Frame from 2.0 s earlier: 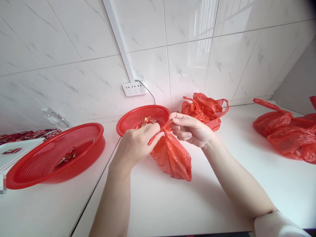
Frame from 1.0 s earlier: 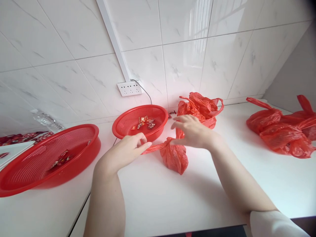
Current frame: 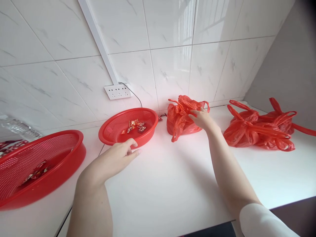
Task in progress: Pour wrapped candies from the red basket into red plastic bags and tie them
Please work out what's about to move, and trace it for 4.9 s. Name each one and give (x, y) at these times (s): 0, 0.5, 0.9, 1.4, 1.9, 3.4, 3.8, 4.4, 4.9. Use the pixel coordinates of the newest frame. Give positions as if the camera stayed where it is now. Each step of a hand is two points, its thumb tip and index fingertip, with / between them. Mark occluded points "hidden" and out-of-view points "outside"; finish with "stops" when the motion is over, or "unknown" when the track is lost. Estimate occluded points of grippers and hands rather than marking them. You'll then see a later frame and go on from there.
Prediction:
red plastic bag: (190, 105) (163, 94) (130, 123) (129, 133) (125, 127) (151, 162) (146, 161) (148, 166) (143, 172)
red plastic basket: (129, 127) (129, 127) (129, 127) (129, 127) (129, 127) (129, 127) (129, 127) (129, 127) (121, 125)
bunch of wrapped candies: (135, 126) (135, 126) (135, 126) (135, 126) (135, 126) (135, 126) (135, 126) (135, 126) (122, 124)
left hand: (140, 151)/(135, 154) (144, 140)/(135, 124) (121, 121)/(123, 116) (103, 117)/(111, 117) (141, 129)/(134, 115) (144, 173)/(145, 158) (144, 166)/(148, 158) (121, 142)/(134, 147) (127, 152)/(127, 150)
right hand: (191, 112)/(189, 111) (197, 97)/(191, 91) (169, 118)/(165, 126) (178, 121)/(171, 122) (149, 151)/(144, 127) (173, 158)/(172, 157) (159, 151)/(153, 152) (164, 174)/(148, 154) (151, 147)/(147, 146)

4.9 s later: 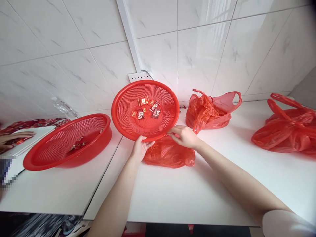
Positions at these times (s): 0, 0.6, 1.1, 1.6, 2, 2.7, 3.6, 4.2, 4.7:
red plastic basket: (145, 110) (147, 94) (166, 99) (162, 97) (152, 97) (152, 98) (160, 98) (148, 96) (153, 95)
bunch of wrapped candies: (147, 109) (155, 126) (161, 131) (163, 133) (160, 133) (159, 131) (164, 131) (161, 127) (161, 134)
left hand: (147, 137)/(147, 135) (155, 140)/(155, 132) (161, 144)/(164, 142) (158, 143)/(160, 138) (153, 140)/(153, 135) (153, 140)/(153, 137) (157, 142)/(158, 139) (152, 139)/(152, 136) (153, 140)/(153, 136)
right hand: (171, 135)/(166, 134) (166, 136)/(164, 130) (163, 144)/(162, 135) (169, 130)/(173, 127) (167, 140)/(163, 134) (169, 137)/(162, 129) (166, 137)/(164, 122) (166, 138)/(160, 134) (165, 139)/(163, 136)

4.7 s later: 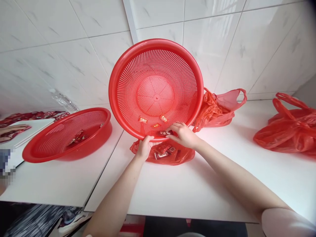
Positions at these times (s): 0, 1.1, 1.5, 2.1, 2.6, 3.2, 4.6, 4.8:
red plastic basket: (156, 90) (163, 93) (160, 94) (156, 93) (169, 97) (141, 94) (168, 73) (172, 66)
red plastic basket: (70, 135) (70, 135) (70, 135) (70, 135) (70, 135) (70, 135) (104, 111) (118, 106)
bunch of wrapped candies: (163, 130) (165, 152) stops
left hand: (154, 136)/(155, 132) (155, 137)/(156, 137) (155, 137)/(156, 135) (153, 136)/(153, 135) (158, 139)/(159, 140) (146, 132)/(145, 133) (112, 130)/(102, 132) (124, 129)/(115, 128)
right hand: (167, 136)/(165, 133) (168, 135)/(165, 134) (166, 137)/(162, 133) (169, 134)/(165, 133) (171, 134)/(167, 130) (169, 136)/(161, 133) (190, 109)/(195, 104) (193, 107)/(199, 102)

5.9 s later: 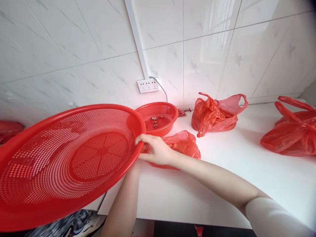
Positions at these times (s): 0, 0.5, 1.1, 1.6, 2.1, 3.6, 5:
red plastic bag: (178, 147) (178, 147) (178, 147) (174, 152) (179, 138) (180, 138) (183, 143)
red plastic basket: (74, 161) (88, 155) (90, 147) stops
right hand: (137, 156)/(136, 147) (110, 163)/(116, 151) (162, 171)/(150, 166) (192, 160)/(191, 157) (194, 123)/(193, 122) (188, 115)/(192, 116) (184, 126)/(175, 124)

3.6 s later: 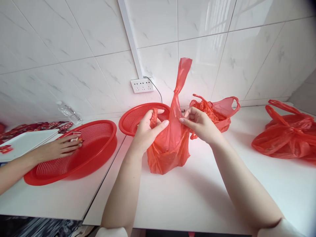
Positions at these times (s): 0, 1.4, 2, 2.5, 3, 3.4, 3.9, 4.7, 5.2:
red plastic bag: (168, 146) (171, 153) (166, 147) (165, 147) (171, 144) (175, 159) (174, 143) (176, 134) (175, 151)
right hand: (179, 119)/(184, 120) (174, 131)/(166, 128) (185, 119)/(185, 116) (192, 123)/(195, 125) (195, 142)/(194, 142) (180, 148)/(167, 133) (178, 131)/(175, 132) (210, 99)/(214, 118) (180, 134)/(185, 132)

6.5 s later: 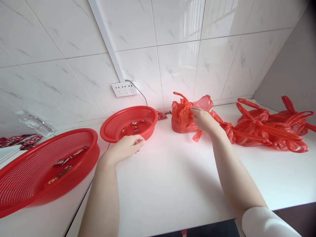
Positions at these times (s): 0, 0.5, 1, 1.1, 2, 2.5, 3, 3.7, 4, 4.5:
red plastic bag: (185, 113) (186, 116) (160, 142) (160, 139) (156, 152) (159, 150) (159, 156) (160, 157) (158, 156) (158, 154)
left hand: (145, 142)/(144, 147) (146, 135)/(147, 134) (146, 130)/(146, 135) (144, 130)/(143, 135) (138, 145)/(139, 142) (153, 154)/(154, 150) (154, 167)/(158, 156) (156, 169)/(156, 147) (155, 167)/(154, 148) (154, 167)/(153, 148)
right hand: (194, 115)/(187, 115) (196, 104)/(194, 101) (172, 131)/(168, 132) (175, 131)/(172, 134) (170, 153)/(167, 147) (168, 142)/(166, 141) (178, 155)/(176, 154) (178, 158)/(165, 146) (173, 161)/(163, 143) (165, 155)/(165, 144)

